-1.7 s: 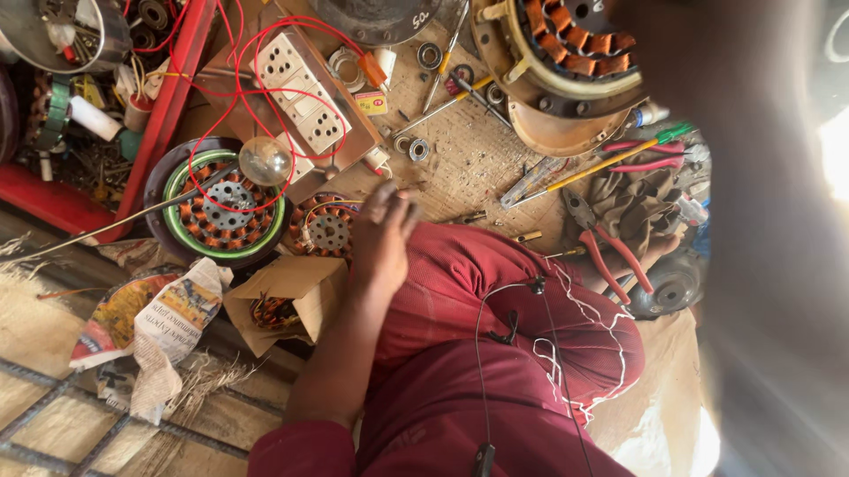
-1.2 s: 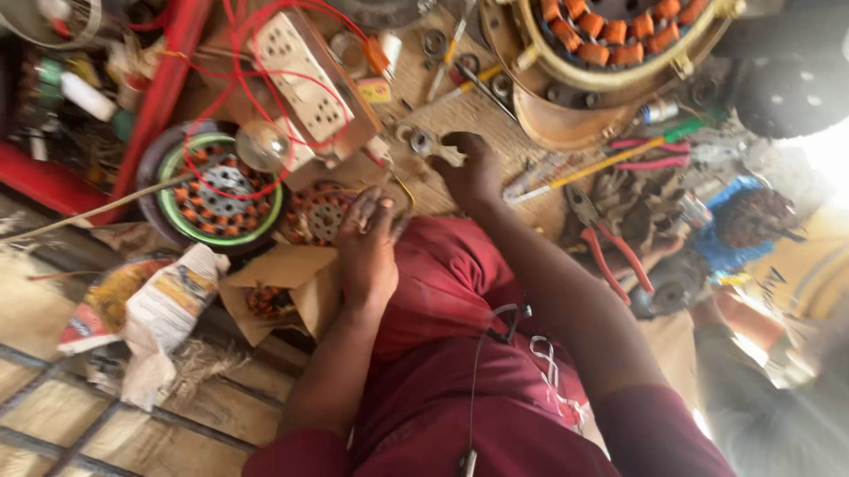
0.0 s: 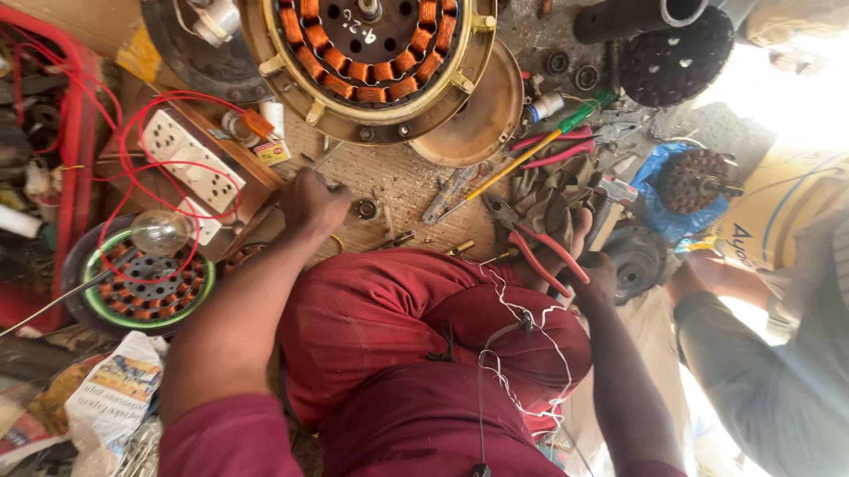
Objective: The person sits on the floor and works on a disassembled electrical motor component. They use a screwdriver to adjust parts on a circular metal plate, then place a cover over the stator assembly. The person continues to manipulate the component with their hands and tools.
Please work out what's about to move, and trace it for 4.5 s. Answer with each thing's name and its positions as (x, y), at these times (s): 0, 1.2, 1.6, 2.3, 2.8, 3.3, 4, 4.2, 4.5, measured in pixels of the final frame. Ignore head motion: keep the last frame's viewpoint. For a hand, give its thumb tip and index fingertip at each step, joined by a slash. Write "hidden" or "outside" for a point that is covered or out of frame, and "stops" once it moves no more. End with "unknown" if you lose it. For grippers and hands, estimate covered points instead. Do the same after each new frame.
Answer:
hammer with dark handle: (596, 236) (418, 169) (327, 145) (369, 125) (398, 40) (380, 149) (404, 88) (465, 176) (606, 258)
left hand: (340, 188)/(331, 195) outside outside outside outside outside outside (374, 1)/outside outside
right hand: (568, 271)/(592, 260) (459, 138)/(487, 31) (391, 73)/outside (403, 59)/outside (420, 24)/outside (381, 39)/(384, 10) (394, 35)/(401, 12) (423, 63)/(437, 14) (581, 211)/(611, 166)

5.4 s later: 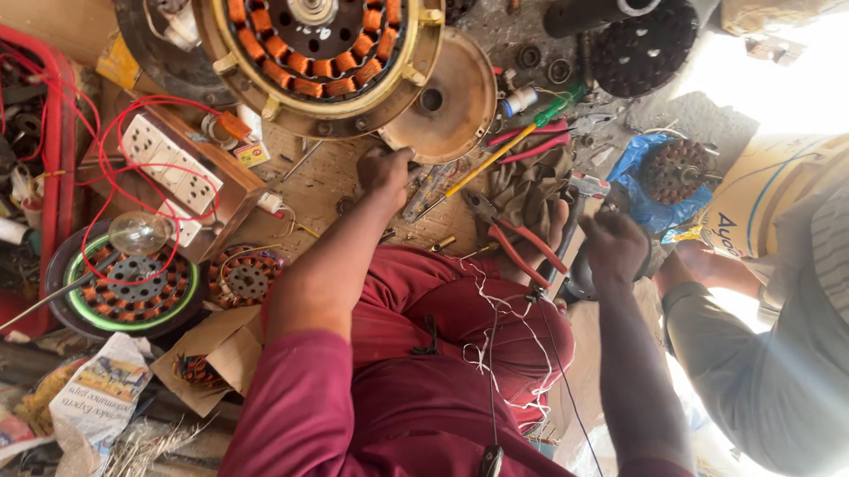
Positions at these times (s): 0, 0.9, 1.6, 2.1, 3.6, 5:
round beige motor cover: (438, 101) (480, 262) (452, 252) (405, 239) (397, 193) (397, 193)
fan motor housing with copper stator and shaft: (316, 24) (316, 24) (316, 24) outside stops
left hand: (414, 142)/(407, 140) (318, 167)/(332, 177) (254, 110)/(256, 96) (220, 67)/(203, 27) (232, 50)/(247, 55) (220, 40)/(226, 36)
right hand: (581, 219)/(591, 215) (542, 295)/(550, 266) (483, 281)/(495, 265) (431, 230)/(427, 210) (372, 116)/(433, 5) (367, 119)/(425, 17)

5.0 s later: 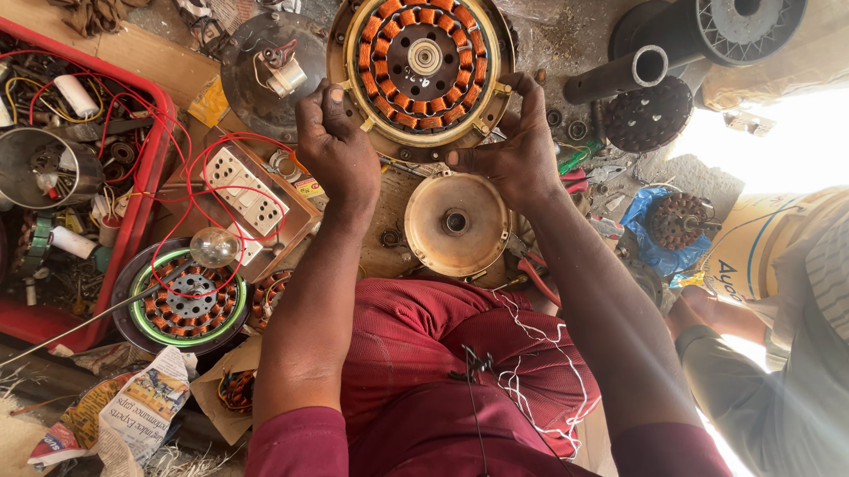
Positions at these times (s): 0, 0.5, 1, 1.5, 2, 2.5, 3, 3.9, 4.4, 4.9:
round beige motor cover: (456, 223) (456, 223) (456, 223) (459, 221) (465, 216) (478, 221) (616, 254) (458, 223) (433, 47) (429, 57)
fan motor housing with copper stator and shaft: (422, 64) (424, 67) (427, 72) (427, 72) (427, 72) (427, 72) (432, 78) (435, 145) stops
left hand: (332, 93)/(334, 90) (335, 95)/(338, 93) (305, 146)/(316, 142) (384, 222)/(385, 220) (422, 227)/(425, 231) (418, 205)/(424, 209) (366, 128)/(383, 140) (395, 252)/(382, 213) (381, 59)/(360, 78) (377, 55)/(361, 58)
right hand: (449, 157)/(498, 82) (449, 158)/(499, 83) (510, 210)/(508, 204) (457, 275)/(452, 259) (463, 273)/(462, 266) (494, 251)/(499, 231) (674, 296)/(691, 278) (539, 250)/(529, 238) (520, 79)/(518, 80) (520, 75)/(518, 75)

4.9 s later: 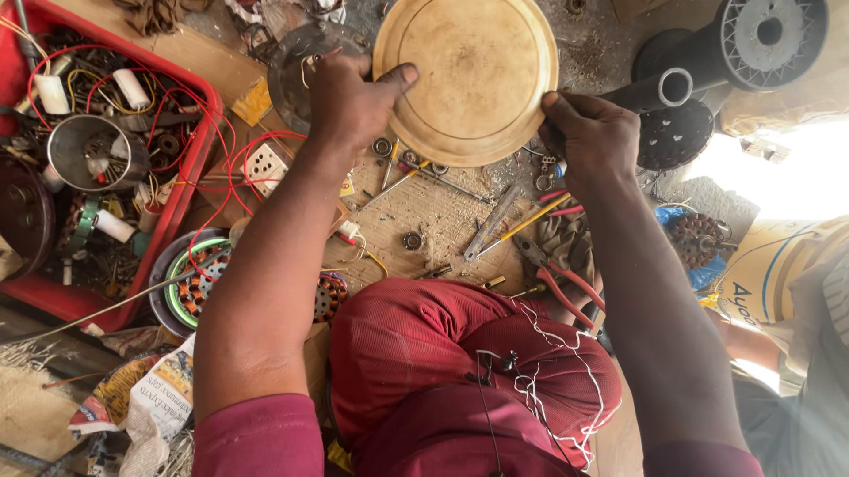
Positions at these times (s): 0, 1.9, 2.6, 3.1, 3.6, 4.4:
round beige motor cover: (464, 77) (491, 66) (493, 51) (471, 77) (467, 82) (444, 96)
left hand: (414, 74)/(398, 77) (395, 29)/(383, 11) (424, 55)/(412, 29) (417, 106)/(402, 98) (414, 113)/(392, 111) (392, 111)/(374, 107)
right hand: (550, 99)/(547, 99) (630, 68)/(609, 62) (615, 39)/(603, 38) (564, 66)/(547, 65) (562, 63)/(547, 61) (528, 85)/(525, 89)

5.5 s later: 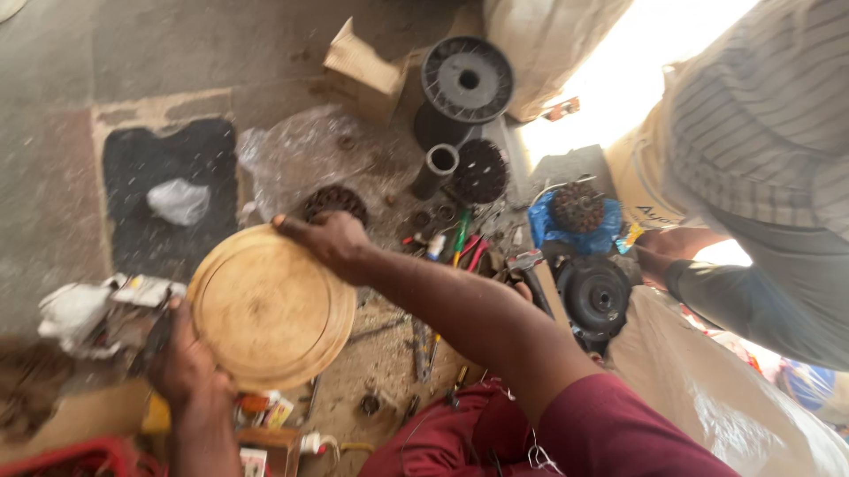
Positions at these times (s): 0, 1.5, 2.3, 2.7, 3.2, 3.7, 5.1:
hammer with dark handle: (536, 289) (497, 274) (381, 350) (483, 289) (462, 289) (471, 362) (471, 362)
round beige motor cover: (271, 309) (288, 308) (286, 312) (245, 300) (240, 307) outside hidden
fan motor housing with copper stator and shaft: hidden hidden hidden hidden hidden (399, 428) (424, 454)
left hand: (176, 296)/(188, 300) (235, 319)/(246, 313) (240, 326)/(240, 327) (223, 331)/(232, 319) (221, 343)/(210, 321) outside/(345, 462) (429, 455)/(422, 436)
right hand: (278, 223)/(297, 248) (494, 281)/(509, 294) (331, 328)/(321, 286) (478, 307)/(480, 284) (468, 302)/(470, 283) (438, 307)/(390, 324) (439, 450)/(422, 389)

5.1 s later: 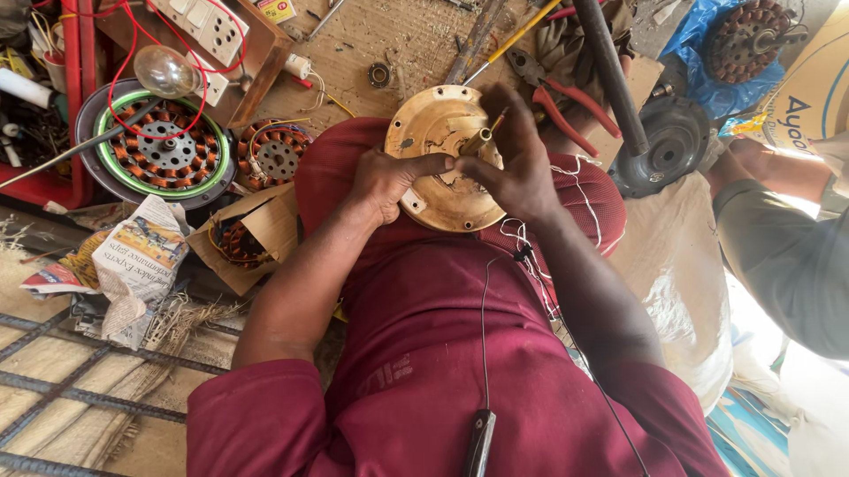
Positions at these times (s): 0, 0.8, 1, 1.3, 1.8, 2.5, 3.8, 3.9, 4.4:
round beige motor cover: hidden hidden hidden hidden (346, 111) (84, 215) (187, 190) (182, 195) (173, 199)
fan motor housing with copper stator and shaft: (448, 158) (462, 157) (462, 163) (407, 172) (365, 183) (177, 306) (268, 251) (263, 256) (250, 266)
left hand: (447, 165)/(444, 148) (453, 176)/(444, 138) (445, 196)/(437, 147) (393, 214)/(370, 150) (354, 236)/(316, 164) (187, 386)/(91, 340) (270, 309)/(192, 259) (266, 314)/(183, 256) (258, 318)/(170, 253)
right hand: (465, 165)/(493, 92) (474, 176)/(492, 147) (537, 160)/(545, 125) (484, 179)/(467, 136) (450, 182)/(425, 134) (315, 250)/(269, 210) (366, 232)/(340, 223) (366, 238)/(340, 226) (358, 253)/(331, 240)

